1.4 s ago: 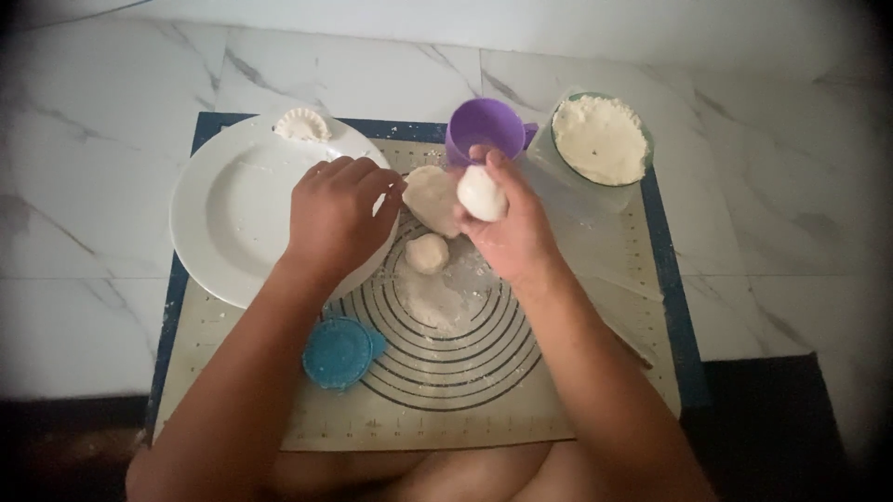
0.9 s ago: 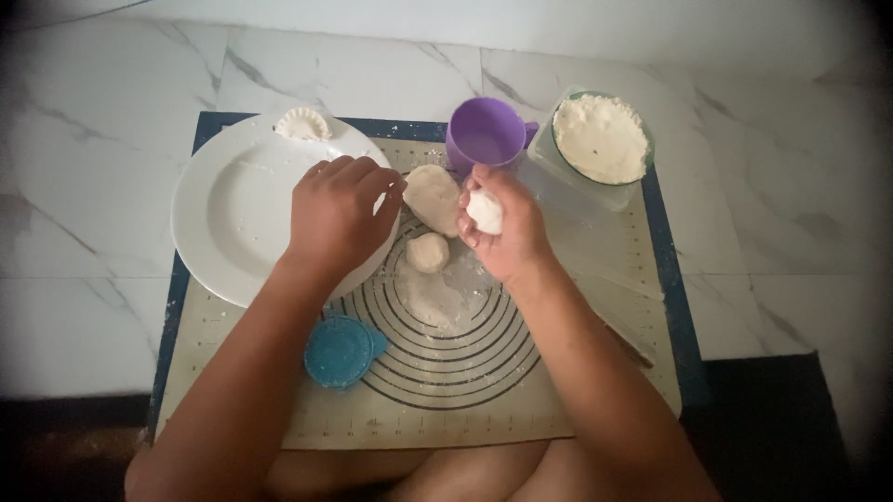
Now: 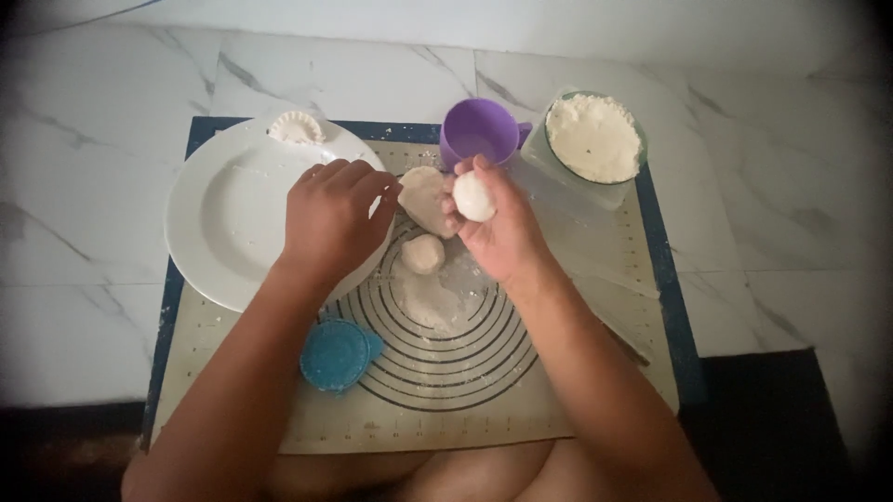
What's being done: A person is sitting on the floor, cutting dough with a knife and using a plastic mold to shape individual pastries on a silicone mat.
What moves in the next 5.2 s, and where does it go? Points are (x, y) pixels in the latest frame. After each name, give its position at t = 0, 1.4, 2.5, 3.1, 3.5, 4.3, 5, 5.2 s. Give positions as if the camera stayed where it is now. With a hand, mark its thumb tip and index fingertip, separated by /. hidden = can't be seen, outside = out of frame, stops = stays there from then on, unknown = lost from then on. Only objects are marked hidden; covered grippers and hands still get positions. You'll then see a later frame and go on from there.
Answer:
smooth white dough ball: (473, 197) (493, 217) (502, 206) (498, 211) (488, 197) (490, 200) (510, 218) (517, 191)
left hand: (383, 186)/(389, 183) (381, 186)/(389, 182) (377, 184)/(381, 180) (381, 183)/(385, 182) (391, 191)/(397, 193) (393, 187)/(399, 186) (397, 194)/(401, 195) (399, 206)/(399, 200)
right hand: (481, 160)/(462, 167) (509, 148)/(497, 203) (516, 147)/(502, 187) (499, 161)/(497, 188) (512, 153)/(484, 165) (515, 160)/(486, 169) (516, 168)/(513, 204) (552, 138)/(522, 159)

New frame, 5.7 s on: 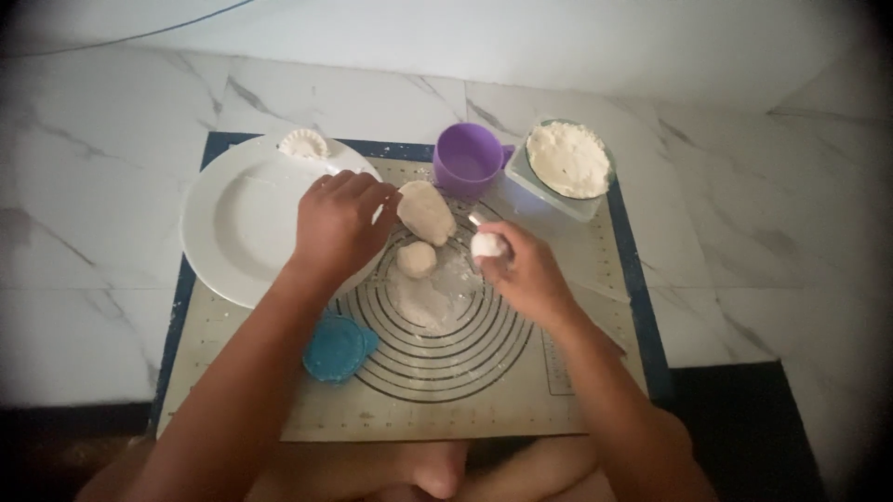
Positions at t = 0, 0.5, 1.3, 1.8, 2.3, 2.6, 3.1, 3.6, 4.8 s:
smooth white dough ball: (487, 245) (474, 231) (492, 230) (475, 242) (467, 203) (460, 206) (463, 212) (498, 247) (498, 243)
right hand: (479, 257)/(479, 227) (470, 243)/(481, 220) (495, 235)/(506, 208) (484, 225)/(471, 211) (476, 193)/(460, 171) (464, 208)/(453, 172) (466, 218)/(460, 176) (516, 187)/(506, 234) (502, 188)/(504, 229)

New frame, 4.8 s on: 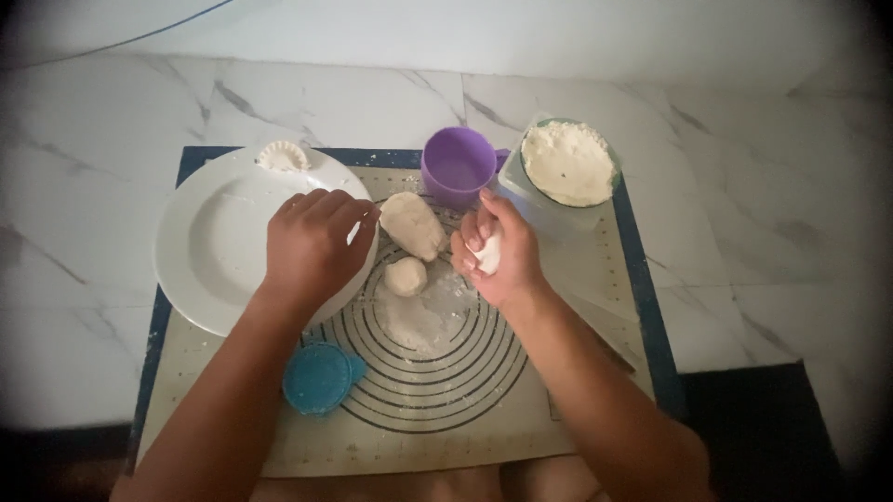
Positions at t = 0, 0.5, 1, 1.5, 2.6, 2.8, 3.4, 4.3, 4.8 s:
smooth white dough ball: (487, 251) (470, 229) (449, 251) (447, 255) (481, 219) (490, 242) (478, 221) (482, 218) (483, 232)
left hand: (363, 209)/(369, 206) (370, 212)/(376, 207) (435, 263)/(419, 185) (435, 263)/(406, 181) (368, 193)/(351, 152) (372, 193)/(359, 157) (376, 192)/(365, 163) stops
right hand: (490, 190)/(493, 236) (477, 194)/(454, 196) (447, 217)/(422, 203) (440, 227)/(406, 211) (486, 183)/(474, 178) (502, 178)/(491, 219) (496, 178)/(469, 182) (492, 189)/(471, 183) (503, 179)/(484, 206)

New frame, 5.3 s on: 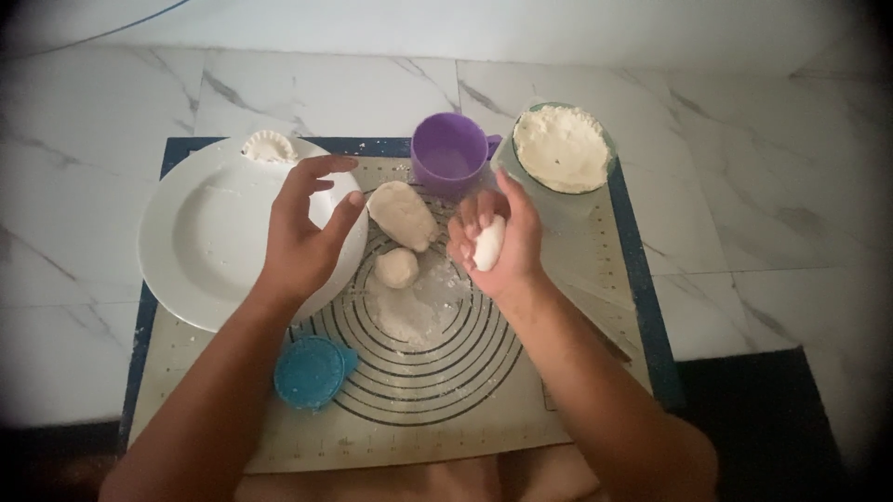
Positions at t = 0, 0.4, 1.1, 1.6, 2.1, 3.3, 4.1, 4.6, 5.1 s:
smooth white dough ball: (488, 243) (409, 240) (323, 204) (308, 224) (327, 183) (299, 207) (306, 208) (317, 197) (292, 214)
left hand: (358, 191)/(350, 164) (430, 289)/(422, 207) (352, 194)/(352, 179) (275, 162)/(315, 207) (301, 159)/(330, 144) (278, 168)/(297, 175) (292, 159)/(316, 175) (282, 148)/(314, 158) (274, 159)/(296, 187)
right hand: (509, 169)/(492, 225) (479, 179)/(409, 194) (507, 165)/(446, 172) (495, 170)/(442, 189) (484, 173)/(440, 193) (450, 196)/(426, 202) (446, 204)/(426, 206) stops

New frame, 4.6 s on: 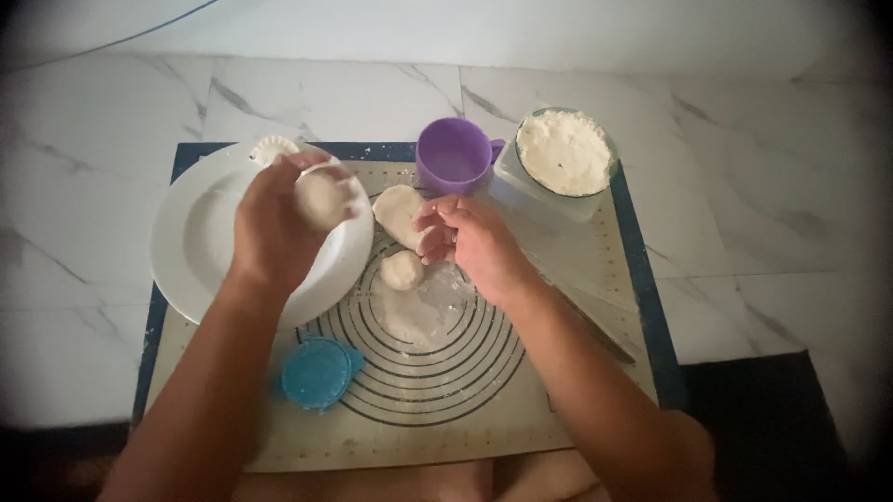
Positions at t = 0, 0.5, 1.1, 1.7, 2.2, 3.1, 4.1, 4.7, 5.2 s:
smooth white dough ball: (321, 199) (296, 217) (306, 201) (323, 193) (297, 222) (296, 228) (333, 198) (298, 217) (319, 185)
left hand: (287, 152)/(319, 161) (279, 162)/(300, 190) (288, 164)/(312, 163) (301, 155)/(327, 164) (258, 159)/(299, 202) (244, 154)/(294, 218) (321, 190)/(332, 162) (271, 163)/(300, 196) (298, 159)/(317, 144)

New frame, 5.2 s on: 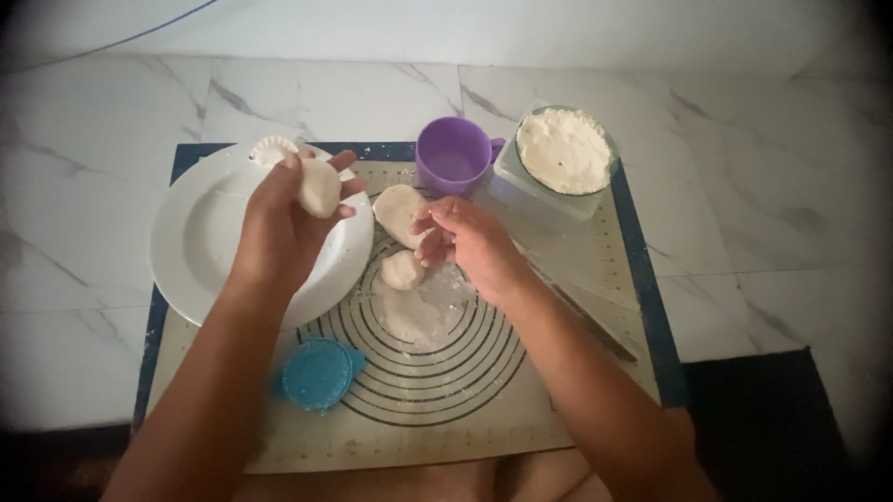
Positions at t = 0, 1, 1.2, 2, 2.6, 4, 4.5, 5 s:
smooth white dough ball: (318, 187) (322, 192) (306, 206) (375, 229) (444, 206) (466, 212) (468, 214) (488, 235)
left hand: (296, 161)/(316, 146) (354, 209)/(335, 172) (277, 162)/(313, 178) (358, 210)/(366, 182) (339, 171)/(358, 173) (349, 180)/(365, 190) stops
right hand: (438, 211)/(423, 214) (435, 210)/(419, 213) (435, 210)/(420, 212) (397, 255)/(410, 202) (448, 196)/(433, 176) (460, 191)/(455, 186) (490, 177)/(455, 181) (497, 179)/(488, 220)

